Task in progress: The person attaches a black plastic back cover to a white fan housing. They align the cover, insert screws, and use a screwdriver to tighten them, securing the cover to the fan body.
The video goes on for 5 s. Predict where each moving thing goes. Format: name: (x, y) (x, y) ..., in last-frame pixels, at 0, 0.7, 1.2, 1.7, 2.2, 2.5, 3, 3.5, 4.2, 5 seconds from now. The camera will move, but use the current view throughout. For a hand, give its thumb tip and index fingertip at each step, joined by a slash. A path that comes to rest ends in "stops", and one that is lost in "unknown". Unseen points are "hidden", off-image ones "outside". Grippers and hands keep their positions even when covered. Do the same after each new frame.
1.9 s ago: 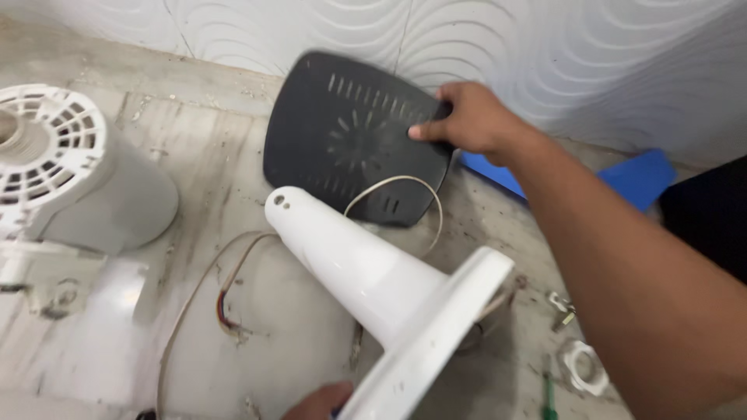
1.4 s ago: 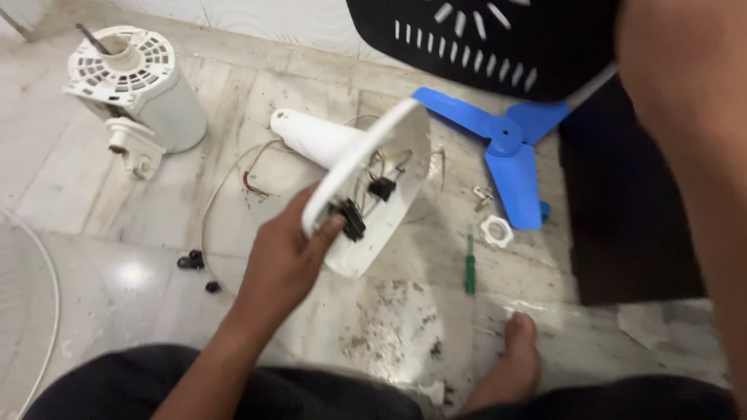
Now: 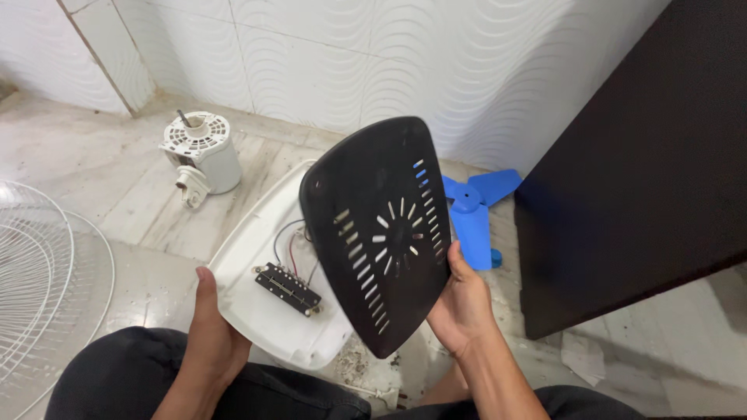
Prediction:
black vented plastic cover: (385, 236) (393, 209) (395, 222) (489, 232) (386, 294) (352, 324) (359, 320) (368, 309) (372, 296) (370, 303)
white fan base housing: (286, 268) (319, 321) (315, 306) (318, 284) (306, 308) (355, 299) (349, 297) (333, 293) (348, 283) (367, 299)
left hand: (203, 270)/(250, 259) (218, 270)/(266, 273) (219, 272)/(264, 270) (224, 285)/(263, 278) (269, 306)/(310, 305) (270, 330)/(311, 332) (269, 331)/(313, 335) (267, 330)/(318, 337) (286, 333)/(338, 334) (293, 352)/(290, 303)
right hand: (460, 241)/(422, 234) (471, 224)/(436, 217) (468, 239)/(441, 236) (539, 286)/(517, 271) (422, 360)/(410, 343) (403, 363)/(403, 356) (417, 353)/(403, 348) (422, 350)/(401, 349) (427, 337)/(426, 331) (422, 338)/(426, 322)

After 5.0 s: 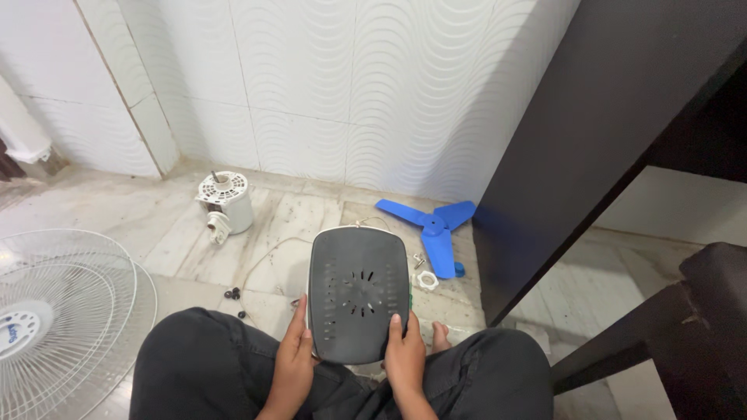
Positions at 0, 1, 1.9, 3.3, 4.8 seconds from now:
black vented plastic cover: (360, 294) (355, 295) (345, 284) (346, 282) (348, 235)
white fan base housing: (357, 292) (354, 297) (345, 287) (345, 287) (324, 295)
left hand: (307, 329)/(304, 297) (324, 332)/(295, 294) (323, 331)/(292, 290) (310, 334)/(289, 289) (306, 330)/(299, 307)
right hand: (397, 316)/(402, 309) (385, 322)/(402, 308) (381, 322)/(401, 295) (373, 332)/(391, 314) (397, 291)/(392, 280)

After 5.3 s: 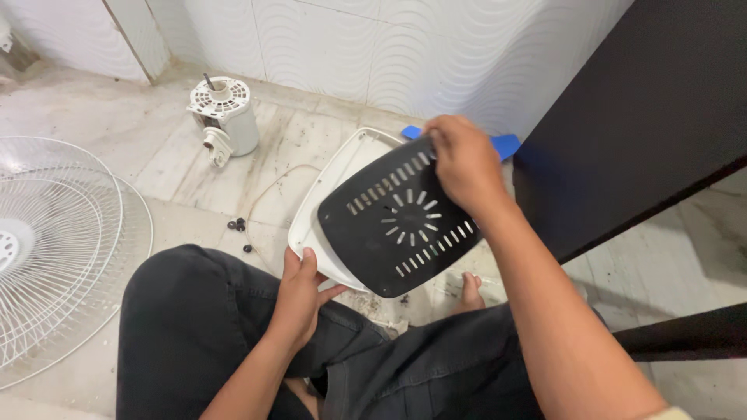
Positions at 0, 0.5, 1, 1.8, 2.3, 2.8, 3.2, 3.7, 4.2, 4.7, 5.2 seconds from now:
black vented plastic cover: (405, 217) (365, 212) (356, 206) (359, 206) (354, 201) (357, 206) (360, 203) (365, 198) (372, 200) (371, 200) (373, 192)
white fan base housing: (350, 210) (339, 204) (353, 217) (358, 213) (352, 207) (356, 209) (359, 203) (364, 197) (372, 194) (371, 194) (375, 183)
left hand: (307, 249)/(313, 237) (285, 245)/(318, 240) (279, 245)/(319, 237) (283, 240)/(319, 235) (281, 239)/(319, 236) (292, 246)/(316, 239) (324, 222)/(305, 198) (324, 175)/(330, 186) (325, 165)/(345, 186) (322, 163)/(337, 194) (327, 159)/(333, 183)
right hand: (436, 133)/(429, 132) (359, 129)/(352, 129) (345, 131)/(332, 124) (342, 145)/(336, 121) (348, 193)/(359, 141) (407, 207)/(415, 191) (407, 201)/(414, 186) (412, 188)/(411, 178) (425, 178)/(406, 181) (424, 179)/(405, 185) (396, 168)/(414, 147)

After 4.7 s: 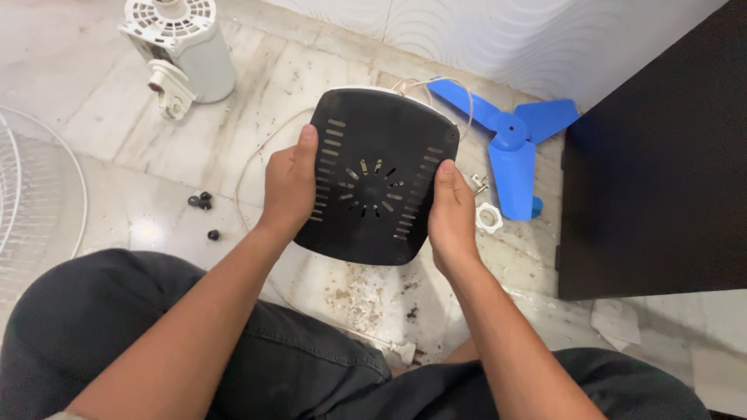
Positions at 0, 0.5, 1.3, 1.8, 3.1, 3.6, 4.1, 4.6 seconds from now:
black vented plastic cover: (373, 181) (376, 174) (371, 165) (371, 165) (371, 165) (371, 165) (371, 165) (369, 175)
white fan base housing: (373, 171) (380, 160) (374, 148) (374, 148) (374, 148) (374, 148) (374, 148) (374, 156)
black rubber foot with screw: (194, 201) (194, 201) (194, 201) hidden hidden hidden (438, 161) (419, 162)
left hand: (307, 129)/(327, 171) (313, 125)/(322, 157) (271, 129)/(277, 132) (225, 132)/(226, 126) (210, 176)/(211, 173) (384, 172)/(379, 175) (414, 158)/(412, 152) (352, 110)/(355, 73)
right hand: (449, 162)/(420, 165) (413, 146)/(443, 119) (249, 113)/(246, 105) (243, 131)/(243, 124) (209, 179)/(199, 164) (388, 178)/(382, 161) (446, 169)/(446, 155) (424, 164)/(425, 152)

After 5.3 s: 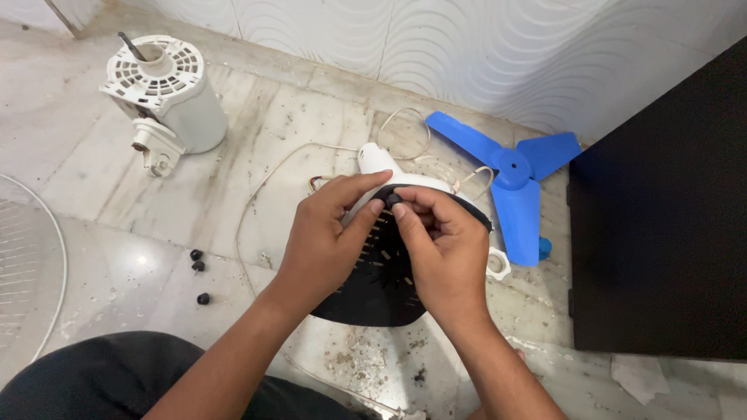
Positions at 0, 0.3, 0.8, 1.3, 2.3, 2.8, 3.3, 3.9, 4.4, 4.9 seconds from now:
white fan base housing: (388, 216) (390, 223) (392, 222) (389, 228) (389, 229) (395, 226) (391, 228) (388, 234) (391, 229) (392, 228)
green screwdriver: (462, 297) (462, 297) (462, 297) (462, 297) (462, 297) (462, 297) (484, 277) (451, 273) (424, 272) (422, 261)
black rubber foot with screw: (392, 201) (397, 199) (397, 203) hidden hidden (377, 206) (366, 210) (357, 222) (380, 220) (384, 214)
left hand: (377, 204)/(386, 174) (378, 206)/(390, 177) (381, 214)/(393, 176) (388, 218)/(395, 184) (380, 216)/(388, 195) (374, 210)/(378, 188) (368, 210)/(373, 184) (362, 216)/(369, 189) (371, 216)/(380, 189) (374, 215)/(384, 186)
right hand: (399, 208)/(397, 193) (401, 206)/(397, 190) (401, 210)/(399, 194) (402, 208)/(417, 194) (418, 208)/(416, 185) (507, 237)/(508, 231) (484, 297)/(491, 303) (465, 289)/(472, 259) (429, 295)/(442, 272) (425, 282)/(437, 260)

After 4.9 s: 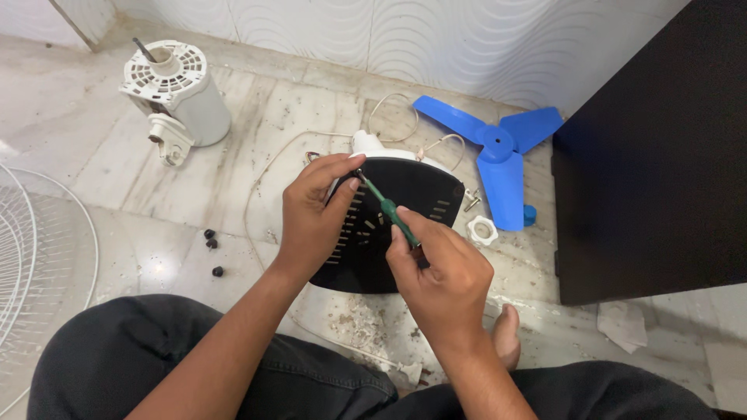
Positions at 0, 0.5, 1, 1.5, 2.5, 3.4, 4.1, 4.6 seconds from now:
green screwdriver: (390, 210) (386, 205) (375, 206) (384, 210) (383, 208) (378, 213) (373, 213) (371, 210)
right hand: (395, 229)/(402, 210) (394, 229)/(395, 212) (378, 237)/(376, 217) (382, 225)/(396, 217) (378, 227)/(390, 204) (376, 246)/(376, 220) (369, 247)/(368, 225) (365, 242)/(367, 217)

